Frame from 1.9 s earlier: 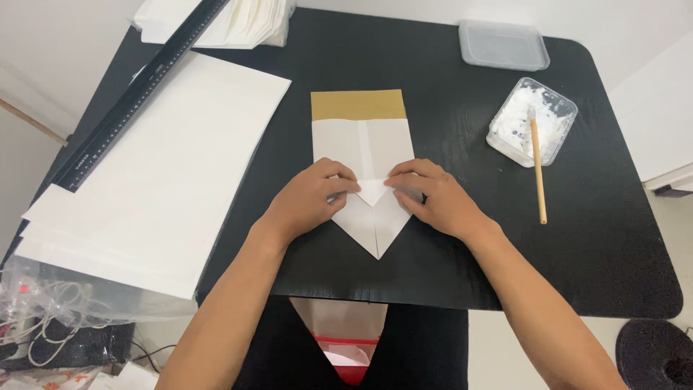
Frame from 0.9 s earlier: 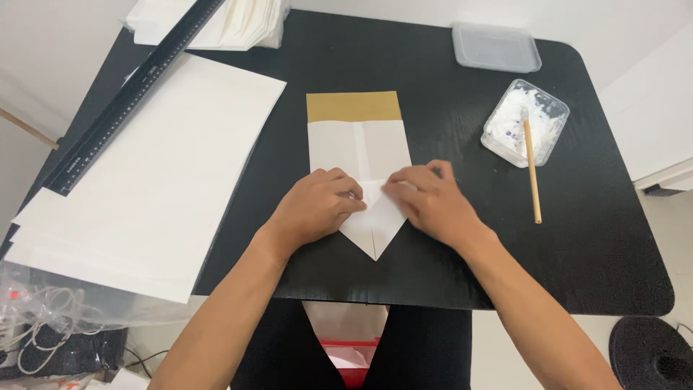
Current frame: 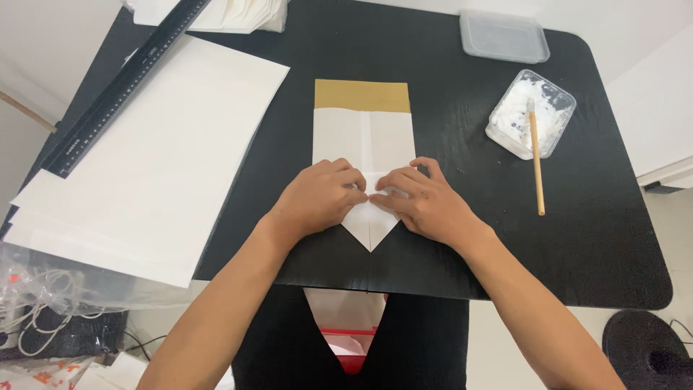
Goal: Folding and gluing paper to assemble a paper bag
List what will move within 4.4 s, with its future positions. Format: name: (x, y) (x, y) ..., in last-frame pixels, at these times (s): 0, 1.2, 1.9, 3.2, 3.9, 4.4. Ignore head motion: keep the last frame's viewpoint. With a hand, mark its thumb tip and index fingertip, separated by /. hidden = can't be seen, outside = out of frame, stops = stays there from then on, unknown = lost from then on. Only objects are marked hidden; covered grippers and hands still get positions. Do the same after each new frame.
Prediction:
white paper bag with tan top band: (365, 159) (364, 161) (365, 162) (367, 164) (367, 197) (364, 216)
left hand: (354, 194)/(360, 200) (356, 196)/(358, 203) (338, 217)/(345, 216) (330, 245)/(361, 245) (363, 296)/(361, 272) (353, 299)/(352, 299)
right hand: (391, 196)/(377, 201) (393, 206)/(376, 205) (423, 235)/(403, 220) (412, 260)/(375, 250) (387, 315)/(381, 295) (403, 298)/(401, 293)

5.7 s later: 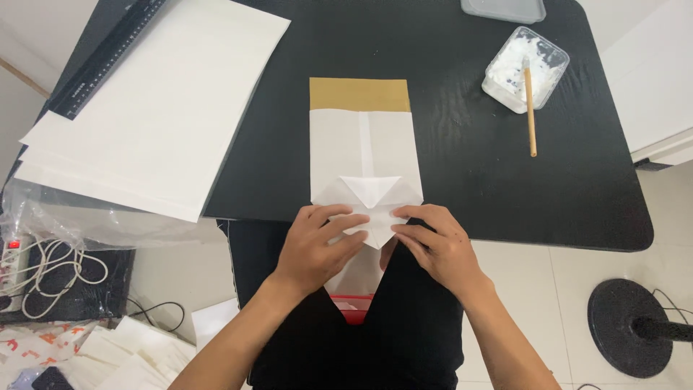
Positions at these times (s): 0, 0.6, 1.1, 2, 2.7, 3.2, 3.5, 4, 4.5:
white paper bag with tan top band: (365, 157) (366, 153) (367, 153) (366, 154) (365, 146) (365, 141) (363, 141) (359, 138) (353, 132)
left hand: (366, 238)/(362, 237) (392, 230)/(392, 229) (389, 242)/(381, 244) (378, 242)/(373, 240) (353, 215)/(342, 221) (349, 204)/(342, 213) (359, 204)/(353, 202) (356, 199)/(362, 196) (354, 193)/(364, 185)
right hand: (398, 232)/(393, 228) (398, 231)/(396, 226) (400, 232)/(396, 228) (400, 228)/(395, 225) (401, 209)/(401, 209) (392, 204)/(396, 209) (392, 203)/(395, 206) (383, 228)/(379, 213) (362, 235)/(363, 210)

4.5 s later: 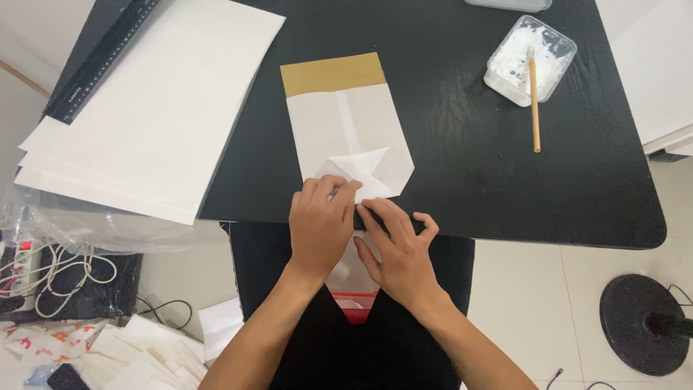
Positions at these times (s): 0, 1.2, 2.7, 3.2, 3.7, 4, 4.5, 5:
white paper bag with tan top band: (348, 130) (352, 124) (362, 102) stops
long wooden glue brush: (534, 99) (534, 99) (617, 19) (636, 21) (607, 7) (618, 7) (632, 12) (651, 20)
left hand: (350, 193)/(360, 184) (335, 210)/(334, 198) (353, 180)/(355, 174) stops
right hand: (359, 236)/(359, 210) (500, 179)/(533, 157) (605, 27)/(593, 40) (591, 44)/(586, 43) (589, 18)/(574, 32) (589, 29)/(572, 44) (605, 39)/(585, 58) (625, 32)/(601, 52)

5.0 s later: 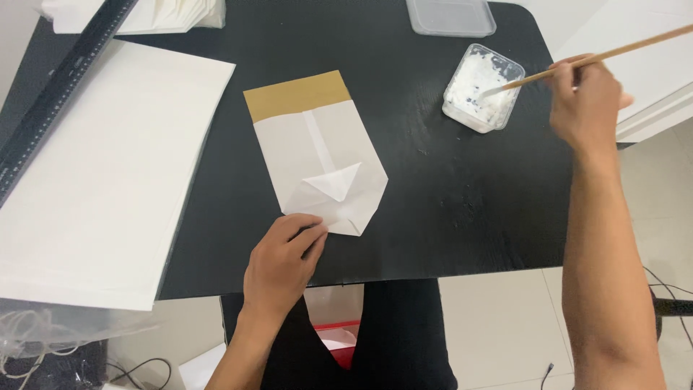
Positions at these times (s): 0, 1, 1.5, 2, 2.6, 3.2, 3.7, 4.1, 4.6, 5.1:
long wooden glue brush: (587, 61) (553, 52) (569, 23) (573, 40) (559, 71) (560, 93) (576, 102) (572, 104) (505, 204) (493, 225)
right hand: (564, 64)/(546, 82) (526, 57)/(514, 65) (540, 34)/(524, 44) (591, 35)/(582, 36) (541, 65)/(532, 76) (526, 91)/(518, 95) (552, 98)/(544, 99) (585, 97)/(571, 101) (496, 204)/(491, 199) (481, 225)/(473, 220)

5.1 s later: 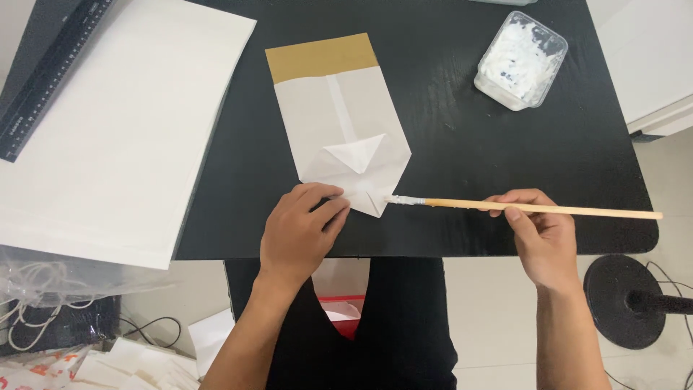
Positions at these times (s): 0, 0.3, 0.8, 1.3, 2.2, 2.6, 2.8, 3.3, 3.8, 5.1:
long wooden glue brush: (524, 207) (522, 209) (530, 210) (536, 209) (527, 194) (502, 207) (500, 211) (507, 221) (513, 234) (519, 223)
left hand: (342, 205)/(344, 205) (343, 205)/(345, 205) (343, 205)/(345, 205) (343, 206)/(345, 205) (342, 204)/(340, 195) (342, 204)/(339, 188) (342, 204)/(339, 187) (342, 204)/(339, 189) (345, 207)/(339, 189) (354, 210)/(354, 183)
right hand: (508, 207)/(500, 201) (503, 210)/(497, 205) (508, 208)/(500, 203) (509, 207)/(502, 202) (499, 189)/(494, 191) (449, 201)/(441, 210) (444, 204)/(438, 213) (454, 213)/(454, 210) (466, 224)/(467, 228) (506, 218)/(501, 215)

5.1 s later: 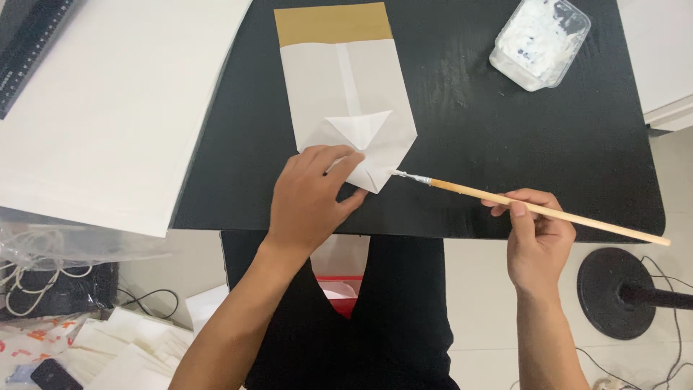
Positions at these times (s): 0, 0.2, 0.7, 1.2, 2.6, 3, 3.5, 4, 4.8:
long wooden glue brush: (528, 207) (526, 210) (525, 223) (537, 203) (545, 191) (545, 194) (545, 198) (549, 198) (549, 190)
left hand: (359, 187)/(361, 158) (372, 177)/(377, 154) (369, 175)/(379, 152) (366, 182)/(375, 154) (373, 192)/(368, 180) (375, 189)/(370, 177) (371, 182)/(371, 173) (368, 186)/(372, 170) (365, 183)/(371, 170)
right hand: (516, 201)/(510, 198) (507, 203)/(503, 201) (500, 216)/(501, 211) (539, 202)/(528, 199) (514, 186)/(517, 183) (507, 181)/(514, 180) (510, 190)/(513, 189) (498, 187)/(503, 188) (515, 186)/(515, 182)

